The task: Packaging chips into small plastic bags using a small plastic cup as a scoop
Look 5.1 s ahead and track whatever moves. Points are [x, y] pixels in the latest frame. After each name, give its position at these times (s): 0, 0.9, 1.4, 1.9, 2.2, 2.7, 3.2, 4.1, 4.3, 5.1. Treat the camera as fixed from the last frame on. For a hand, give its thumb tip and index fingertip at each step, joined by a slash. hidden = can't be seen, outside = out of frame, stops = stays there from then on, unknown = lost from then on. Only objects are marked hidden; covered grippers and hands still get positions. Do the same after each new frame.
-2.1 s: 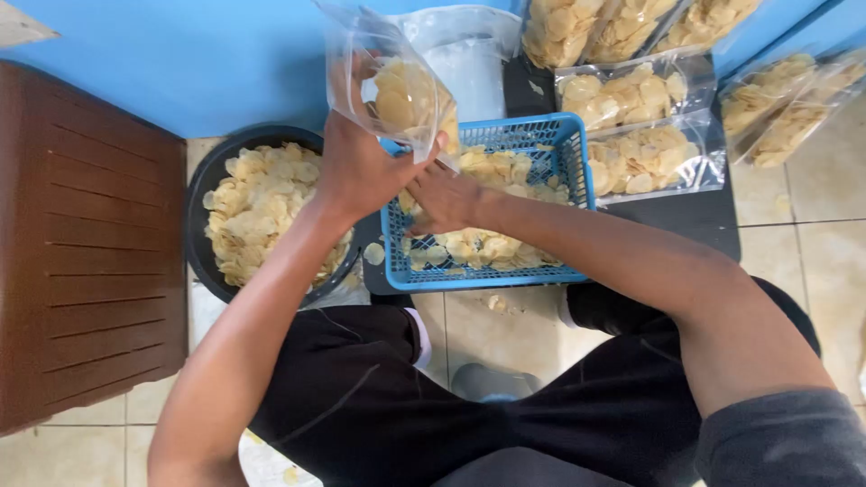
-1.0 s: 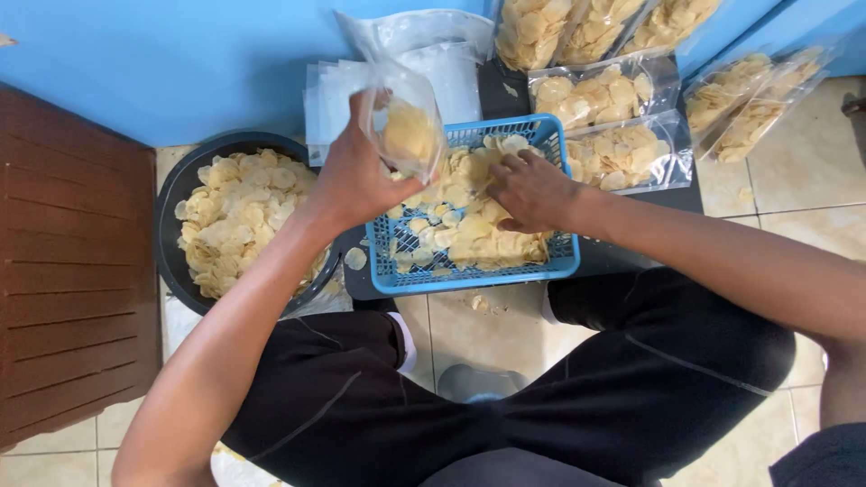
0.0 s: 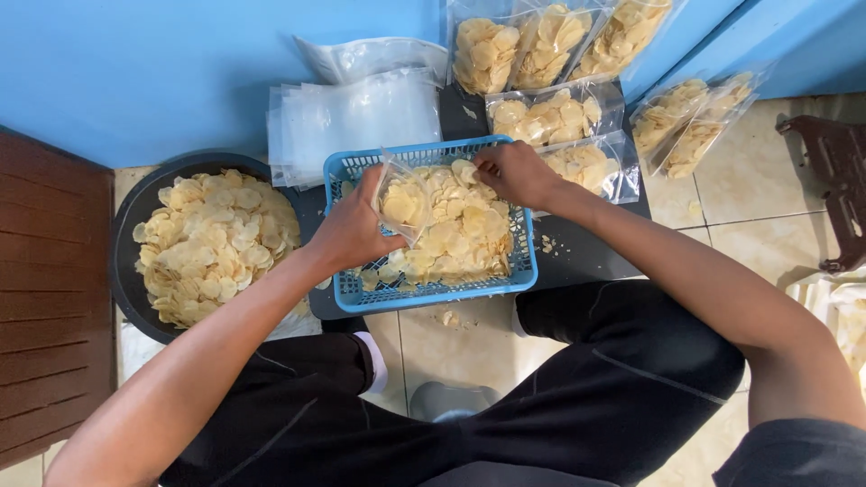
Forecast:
pale yellow round chip: hidden hidden hidden [464, 162] [463, 153] [460, 132] hidden hidden hidden hidden
right hand: [484, 173]/[476, 167] [454, 135]/[466, 157] [467, 183]/[468, 174] [478, 164]/[475, 166] [471, 189]/[467, 186] [468, 135]/[459, 105] [436, 163]/[417, 131] [487, 177]/[482, 173] [478, 191]/[471, 189] [466, 139]/[457, 102]

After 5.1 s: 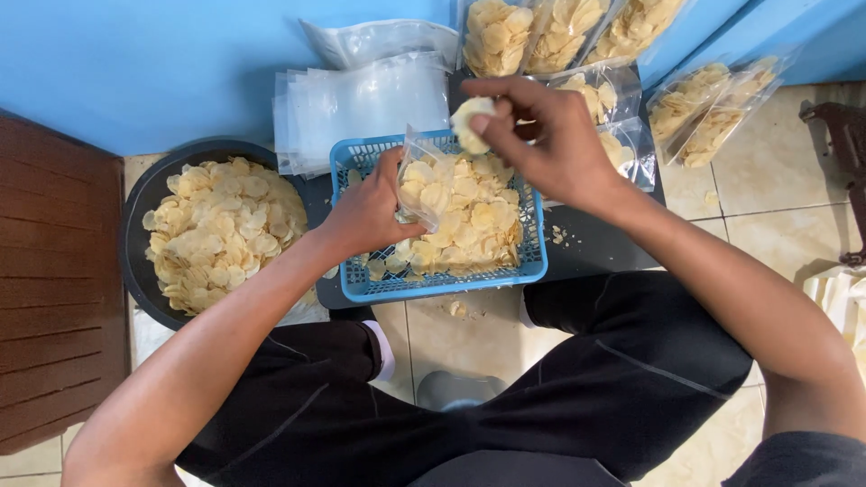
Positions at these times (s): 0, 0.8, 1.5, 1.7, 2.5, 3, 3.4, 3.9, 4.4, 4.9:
pale yellow round chip: hidden hidden hidden hidden hidden hidden hidden [481, 169] [451, 142] hidden
left hand: [424, 227]/[399, 148] [420, 222]/[401, 151] [420, 223]/[400, 152] [420, 222]/[400, 152] [424, 221]/[404, 151] [419, 223]/[400, 151] [420, 219]/[400, 149] [419, 224]/[401, 151] [427, 219]/[408, 148] [430, 210]/[403, 134]
right hand: [475, 126]/[466, 88] [490, 222]/[484, 212] [486, 221]/[482, 212] [487, 187]/[481, 182] [464, 146]/[442, 123] [507, 218]/[497, 194] [492, 187]/[489, 175] [483, 179]/[486, 165] [461, 153]/[458, 144] [477, 132]/[455, 125]

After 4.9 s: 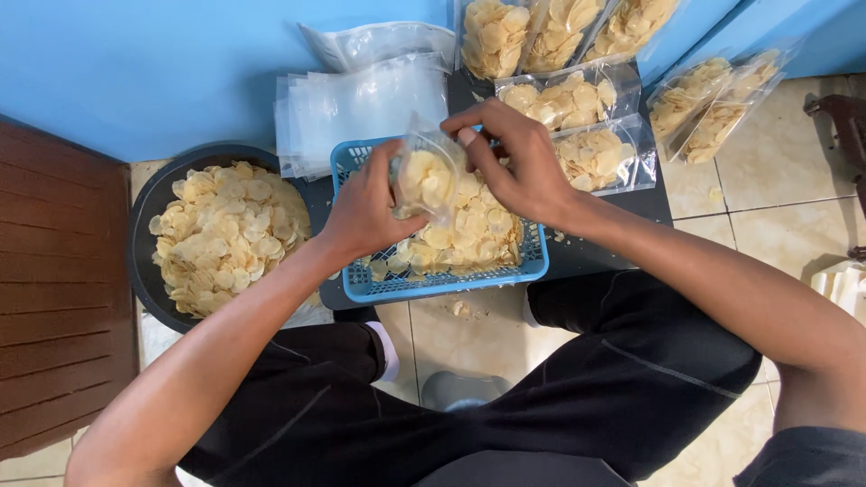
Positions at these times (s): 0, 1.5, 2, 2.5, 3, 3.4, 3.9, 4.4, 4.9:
clear plastic bag partly filled with chips: [426, 177] [412, 179] [419, 181] [423, 181] [415, 167] [402, 165] [407, 182] [409, 180] [427, 183]
pale yellow round chip: hidden hidden hidden hidden hidden hidden hidden [464, 153] [423, 182]
left hand: [428, 209]/[399, 134] [417, 213]/[386, 148] [426, 215]/[398, 143] [426, 215]/[402, 145] [417, 203]/[382, 139] [418, 202]/[378, 146] [409, 210]/[382, 156] [413, 212]/[384, 152] [428, 220]/[397, 155]
right hand: [470, 130]/[448, 124] [464, 131]/[480, 137] [431, 160]/[435, 155] [446, 169]/[444, 172] [487, 134]/[447, 123] [495, 177]/[480, 163] [479, 185]/[475, 180] [479, 151]/[479, 146] [441, 169]/[431, 162]

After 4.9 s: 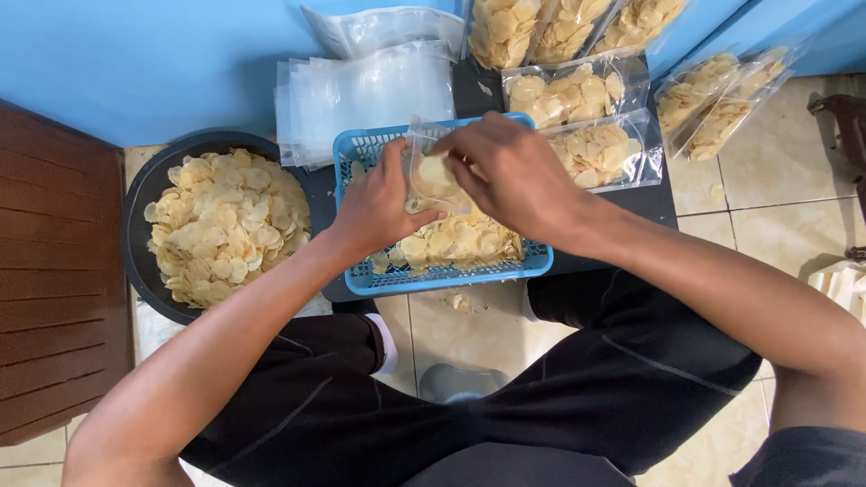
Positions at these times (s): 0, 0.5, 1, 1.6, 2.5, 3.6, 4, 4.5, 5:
left hand: [435, 211]/[406, 144] [443, 215]/[414, 144] [442, 211]/[407, 139] [442, 211]/[410, 140] [441, 209]/[410, 144] [458, 228]/[411, 135] [439, 208]/[395, 121] [440, 217]/[402, 127] [430, 212]/[405, 146]
right hand: [454, 158]/[445, 151] [453, 202]/[458, 207] [462, 198]/[453, 179] [452, 195]/[459, 188] [459, 188]/[458, 189] [455, 197]/[464, 201] [450, 211]/[442, 185] [440, 209]/[435, 181] [486, 190]/[482, 170]

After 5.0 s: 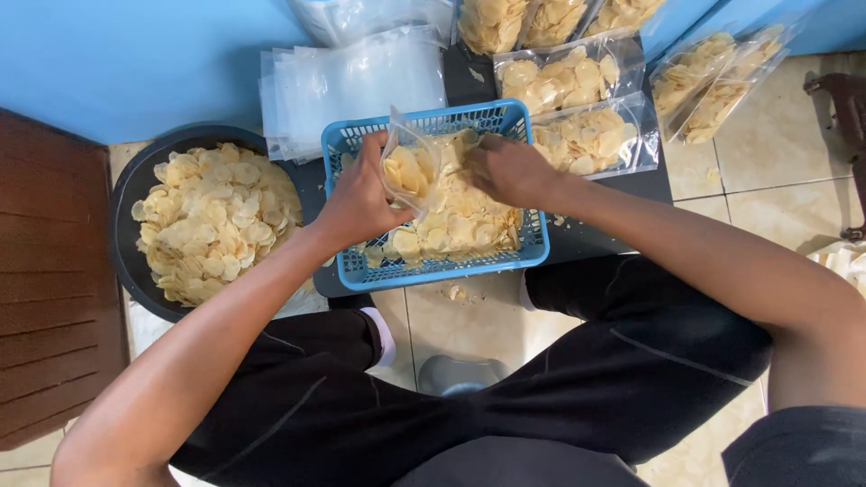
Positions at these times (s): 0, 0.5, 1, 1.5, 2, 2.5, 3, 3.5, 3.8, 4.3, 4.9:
right hand: [478, 180]/[473, 160] [477, 168]/[475, 159] [457, 117]/[462, 75] [483, 128]/[478, 120] [490, 154]/[485, 146] [471, 118]/[471, 118] [441, 139]/[445, 134] [436, 121]/[420, 106] [491, 134]/[490, 134] [491, 147]/[484, 144] [480, 143]/[481, 132]

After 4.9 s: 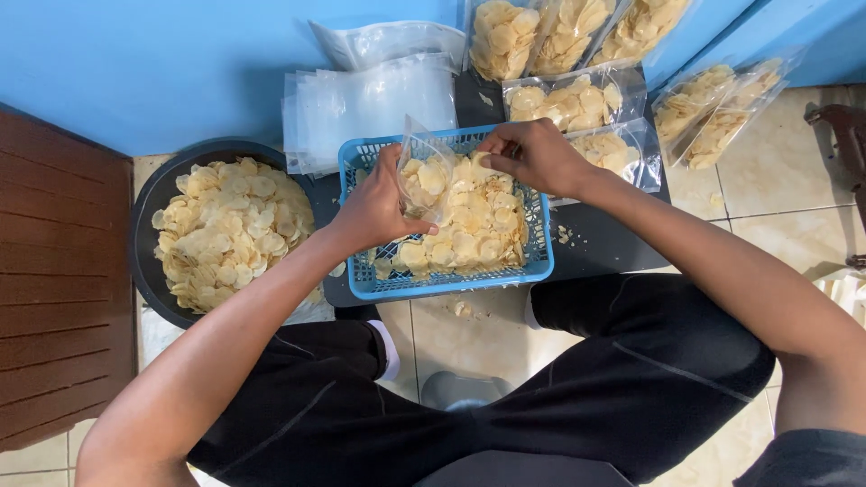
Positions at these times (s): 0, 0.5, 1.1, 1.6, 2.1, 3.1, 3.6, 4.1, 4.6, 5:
left hand: [435, 228]/[404, 148] [439, 226]/[411, 147] [434, 223]/[409, 147] [430, 204]/[404, 155] [430, 209]/[402, 159] stops
right hand: [487, 161]/[488, 151] [454, 155]/[454, 144] [498, 178]/[497, 172] [484, 198]/[484, 196] [480, 209]/[479, 206] [474, 202]/[467, 194] [467, 136]/[489, 137] [472, 112]/[470, 125] [499, 205]/[500, 202] [488, 184]/[486, 174]

